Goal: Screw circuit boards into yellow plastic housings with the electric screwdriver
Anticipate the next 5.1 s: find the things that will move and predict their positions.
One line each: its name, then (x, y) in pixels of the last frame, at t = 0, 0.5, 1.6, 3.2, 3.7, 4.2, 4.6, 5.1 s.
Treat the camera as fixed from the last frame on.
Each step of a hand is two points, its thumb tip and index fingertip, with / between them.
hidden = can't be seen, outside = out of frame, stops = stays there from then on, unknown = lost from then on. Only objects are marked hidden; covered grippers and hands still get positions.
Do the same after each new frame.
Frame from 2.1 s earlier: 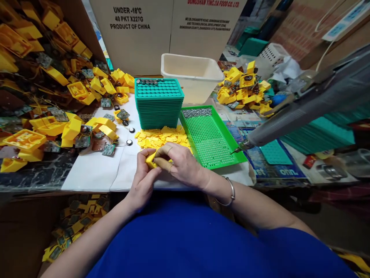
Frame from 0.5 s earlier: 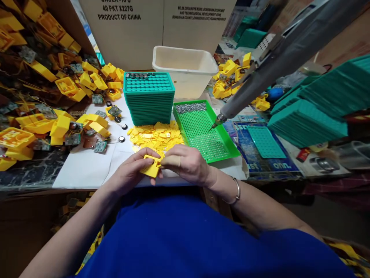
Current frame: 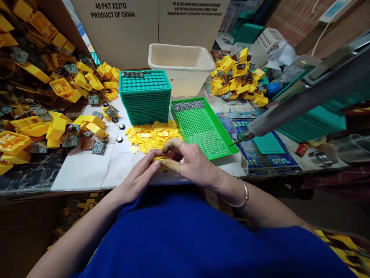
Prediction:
grey electric screwdriver: (309, 93) (310, 44) (253, 72) hidden (258, 83) stops
yellow housing with circuit board: (161, 162) (167, 162) (170, 161) (170, 164) hidden hidden hidden hidden
yellow housing with circuit board: (96, 130) (96, 130) (96, 130) (96, 130) (96, 130) (95, 129) (94, 142) (91, 133)
left hand: (162, 162)/(168, 157) (166, 158)/(173, 153) (179, 156)/(177, 156) (179, 157)/(177, 157) (76, 174)/(84, 172) (96, 135)/(102, 133) (85, 143)/(83, 139) unknown
right hand: (159, 163)/(159, 156) (276, 74)/(267, 57) (213, 93)/(204, 101) unknown

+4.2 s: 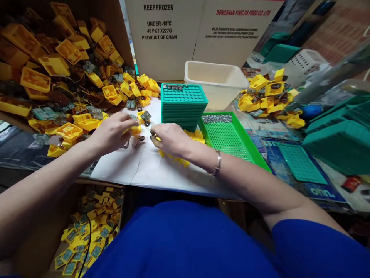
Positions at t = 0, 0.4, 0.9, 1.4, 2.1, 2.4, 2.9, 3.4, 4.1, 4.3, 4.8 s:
yellow housing with circuit board: (133, 127) (131, 139) (133, 131) (135, 121) (148, 171) (152, 175) (175, 172) (180, 166) (178, 169) (180, 163) (182, 165)
left hand: (135, 133)/(139, 132) (128, 139)/(126, 135) unknown
right hand: (155, 137)/(153, 137) (152, 161)/(154, 156) (134, 140)/(129, 111) (147, 148)/(141, 141) (180, 179)/(178, 175) (180, 176)/(182, 178) (184, 177)/(180, 173) (189, 172)/(185, 174) (198, 162)/(193, 154) (193, 172)/(190, 161) (192, 184)/(190, 180)

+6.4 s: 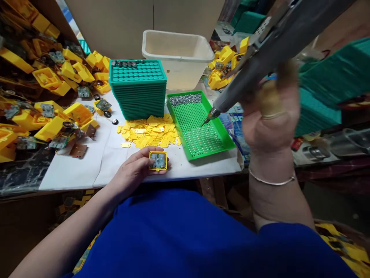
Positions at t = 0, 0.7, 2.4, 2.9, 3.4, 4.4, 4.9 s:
grey electric screwdriver: (261, 77) (262, 62) (254, 71) (234, 62) (283, 35) stops
yellow housing with circuit board: (158, 161) (168, 159) (168, 159) (168, 159) (145, 157) (126, 157) (135, 157)
left hand: (156, 162)/(161, 152) (167, 158)/(172, 150) (168, 160)/(173, 150) (170, 159)/(173, 150) (151, 155)/(151, 151) (138, 163)/(129, 145) (145, 162)/(138, 145)

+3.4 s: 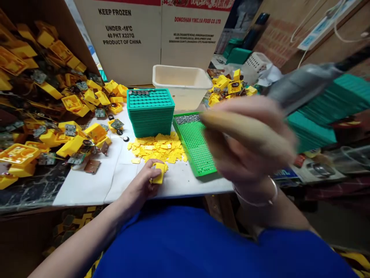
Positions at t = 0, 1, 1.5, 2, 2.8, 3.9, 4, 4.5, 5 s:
yellow housing with circuit board: (158, 173) (141, 172) (148, 172) (149, 176) (144, 171) (140, 180) (142, 181) (160, 176) (161, 177)
left hand: (164, 171)/(163, 166) (152, 178)/(142, 160) (157, 178)/(151, 161) (150, 171)/(149, 166) (151, 178)/(146, 164) (142, 174)/(144, 170) (145, 175)/(147, 172) (162, 179)/(166, 167) (159, 175)/(167, 167)
right hand: (179, 123)/(176, 110) (140, 162)/(138, 162) (151, 170)/(152, 167) unknown

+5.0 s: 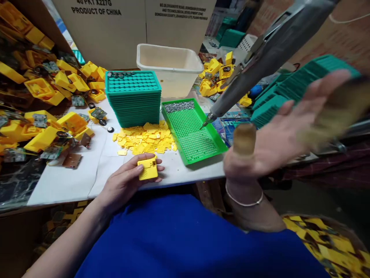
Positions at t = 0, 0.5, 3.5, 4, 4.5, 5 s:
grey electric screwdriver: (269, 56) (252, 66) (248, 102) stops
yellow housing with circuit board: (148, 168) (158, 165) hidden hidden hidden hidden
yellow housing with circuit board: (72, 124) (72, 124) (72, 124) (23, 115) (107, 153) (100, 144)
left hand: (145, 166)/(154, 158) (169, 160)/(165, 160) (56, 131)/(67, 119) (16, 114)/(23, 106) (103, 161)/(111, 149) (102, 154)/(99, 136)

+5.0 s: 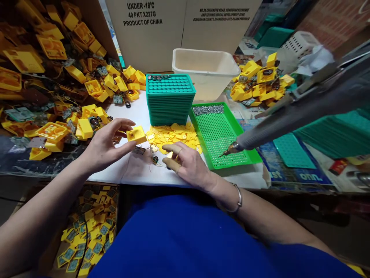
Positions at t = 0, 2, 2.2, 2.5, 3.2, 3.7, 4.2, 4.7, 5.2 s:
yellow housing with circuit board: (136, 135) (123, 129) (121, 130) (118, 128) (137, 155) (140, 164) (139, 168) (149, 174) (170, 169)
left hand: (138, 144)/(136, 128) (122, 132)/(116, 127) (119, 134)/(114, 128) (110, 132)/(108, 128) (127, 166)/(129, 152) (134, 167)/(141, 161) (145, 179)/(139, 175) (154, 184)/(150, 172) (177, 180)/(174, 162)

